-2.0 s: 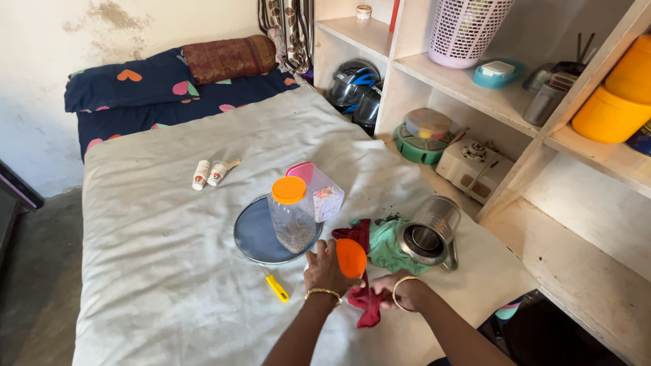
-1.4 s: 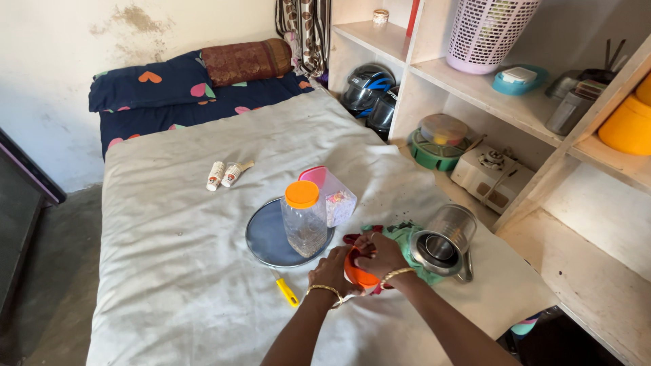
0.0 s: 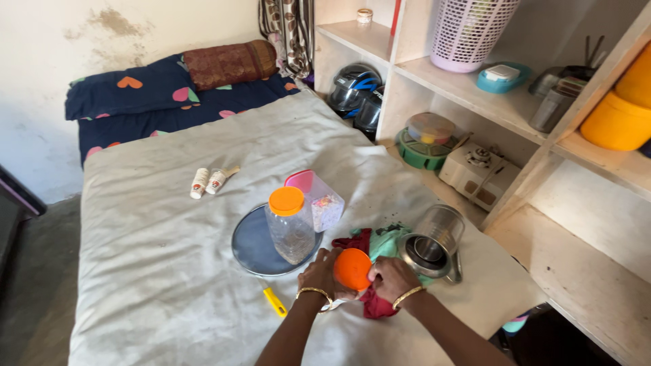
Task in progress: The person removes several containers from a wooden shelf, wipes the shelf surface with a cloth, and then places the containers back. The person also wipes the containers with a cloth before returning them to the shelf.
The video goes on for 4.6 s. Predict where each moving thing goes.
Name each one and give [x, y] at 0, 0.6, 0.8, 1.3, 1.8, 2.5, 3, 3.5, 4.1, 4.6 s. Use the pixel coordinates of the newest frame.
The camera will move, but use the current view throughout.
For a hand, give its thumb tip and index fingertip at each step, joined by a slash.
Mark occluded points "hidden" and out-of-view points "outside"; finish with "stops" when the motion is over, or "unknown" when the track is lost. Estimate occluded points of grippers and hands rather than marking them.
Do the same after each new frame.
dark red cloth: [374, 295] [364, 290] [367, 287] [390, 217] [444, 237] outside [584, 289] [556, 284] [553, 272] [537, 265]
white jar with dark orange lid: [346, 277] [339, 273] [338, 272] [320, 259] [324, 257] hidden hidden hidden hidden hidden
left hand: [355, 300]/[341, 250] [349, 294]/[333, 243] [344, 289]/[327, 242] [370, 265]/[362, 219] [448, 200]/[448, 194] [588, 243]/[584, 230] [549, 248]/[546, 231] [526, 240]/[523, 222] [522, 230]/[523, 214] [526, 225]/[531, 209]
right hand: [378, 278]/[372, 279] [357, 280]/[350, 277] [376, 275]/[368, 272] [416, 190]/[416, 181] [504, 238]/[514, 226] outside [605, 268]/[619, 271] [542, 280]/[549, 268] [545, 268]/[547, 257] [529, 258]/[527, 246]

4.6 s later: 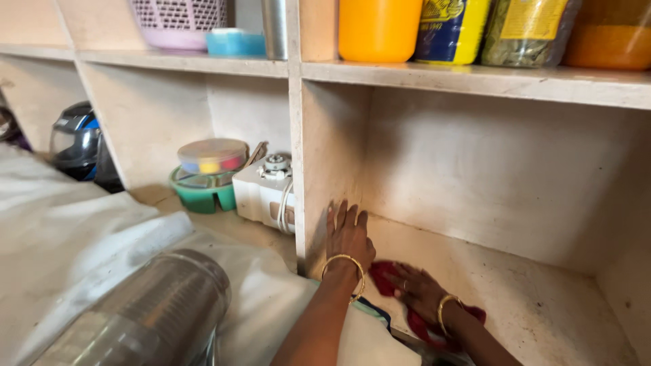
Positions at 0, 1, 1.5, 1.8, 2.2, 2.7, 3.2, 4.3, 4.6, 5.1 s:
dark red cloth: [412, 300] [396, 286] [379, 259] [375, 273] [368, 263] [370, 244] [444, 268] [422, 212] [418, 164] [395, 173]
left hand: [365, 244]/[361, 215] [350, 237]/[353, 217] [346, 239]/[346, 220] [356, 233]/[353, 212] [357, 229]/[357, 212] [352, 220]/[356, 202] [357, 219]/[363, 201] [366, 188]/[372, 160] [368, 184]/[372, 155] [365, 185]/[368, 155]
right hand: [398, 294]/[390, 275] [356, 290]/[352, 281] [377, 245]/[378, 236] [367, 262]/[369, 258] [364, 241]/[365, 220] [371, 223]/[377, 222] [461, 253]/[471, 248] [427, 229]/[412, 224] [421, 150]/[415, 143] [385, 184]/[376, 155]

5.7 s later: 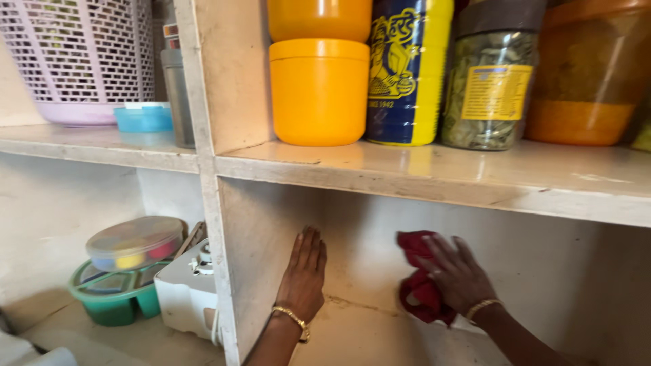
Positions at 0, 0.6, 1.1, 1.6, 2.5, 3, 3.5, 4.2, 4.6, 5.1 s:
dark red cloth: [422, 280] [443, 254] [397, 235] [537, 266] [418, 286] [509, 315] [368, 345] outside [403, 353] [371, 341]
left hand: [312, 278]/[319, 241] [317, 272]/[320, 235] [314, 274]/[317, 238] [313, 280]/[317, 247] [329, 300]/[322, 262] [320, 303]/[311, 266] [310, 315]/[302, 276] [306, 308]/[299, 278] [302, 307]/[299, 280] [303, 313]/[292, 284]
right hand: [437, 275]/[418, 251] [421, 240]/[438, 213] [387, 215]/[395, 209] [556, 241]/[605, 223] [429, 279]/[422, 256] [499, 289]/[514, 267] [356, 354]/[350, 334] [443, 347]/[450, 344] [354, 343]/[358, 327] [309, 337]/[307, 327]

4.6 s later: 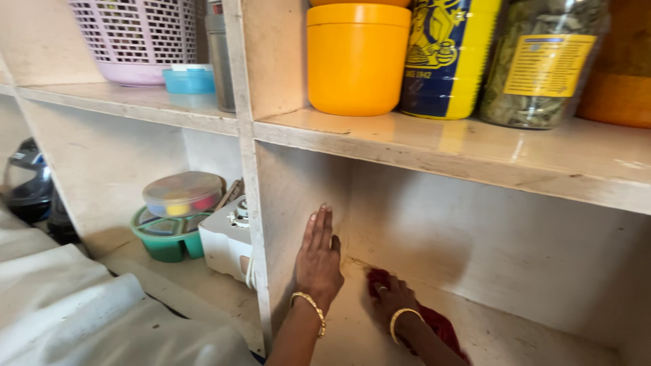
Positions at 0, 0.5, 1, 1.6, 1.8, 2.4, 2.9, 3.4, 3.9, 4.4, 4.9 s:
dark red cloth: [422, 315] [392, 301] [375, 332] [363, 348] [380, 340] [372, 352] [360, 343] [368, 354] [363, 346] [362, 348] [382, 333]
left hand: [329, 261]/[329, 237] [331, 267]/[321, 239] [333, 267]/[327, 250] [328, 277]/[327, 264] [327, 281]/[324, 271] [305, 288]/[294, 286] [309, 285]/[300, 283] stops
right hand: [376, 300]/[381, 287] [334, 290]/[332, 281] [320, 359]/[296, 353] [350, 345]/[334, 326] outside/[302, 348] outside [280, 343]/[285, 334] outside [290, 340]/[294, 331] outside [363, 307]/[363, 299]

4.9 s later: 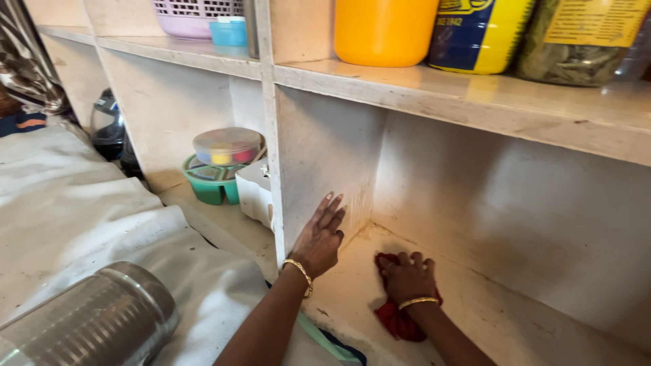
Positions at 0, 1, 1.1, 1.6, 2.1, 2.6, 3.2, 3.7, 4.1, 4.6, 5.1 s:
dark red cloth: [401, 301] [384, 310] [421, 329] outside outside outside outside outside outside [412, 350] outside
left hand: [337, 243]/[330, 240] [343, 251]/[344, 243] [345, 252]/[344, 244] [367, 276]/[368, 271] [364, 279]/[367, 276] [367, 283]/[369, 280] [365, 280]/[369, 278] [367, 281]/[371, 276] [369, 279]/[376, 273] [368, 280]/[376, 263] [370, 269]/[378, 248]
right hand: [386, 274]/[386, 267] [374, 315]/[379, 289] [410, 331]/[419, 305] outside/[431, 348] [414, 362]/[401, 337] [408, 342]/[408, 338] [415, 339]/[416, 337] [418, 340]/[420, 338] [428, 315]/[427, 313] [365, 325]/[371, 300] [519, 358]/[535, 342]

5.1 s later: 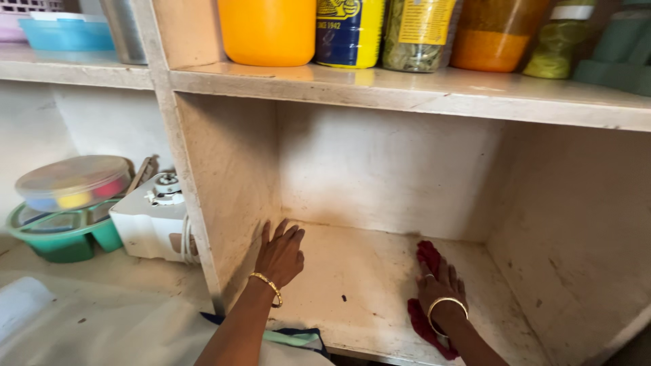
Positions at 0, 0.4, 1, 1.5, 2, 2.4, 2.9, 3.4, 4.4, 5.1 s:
dark red cloth: [429, 297] [404, 289] [400, 266] [454, 287] [401, 298] [387, 274] [457, 264] [473, 293] [577, 257] [523, 231]
left hand: [297, 254]/[299, 232] [347, 242]/[347, 222] [321, 245]/[328, 228] [336, 253]/[345, 239] [346, 260]/[358, 247] [342, 256]/[351, 237] [334, 251]/[342, 227] [334, 256]/[345, 237] [372, 274]/[372, 246] [369, 270]/[371, 244]
right hand: [419, 276]/[424, 261] [386, 298]/[384, 296] [395, 251]/[389, 239] [466, 286]/[467, 280] [416, 312]/[403, 293] [391, 278]/[375, 262] [468, 251]/[471, 250] [483, 293]/[493, 293] [570, 258]/[572, 226] [522, 213]/[517, 197]

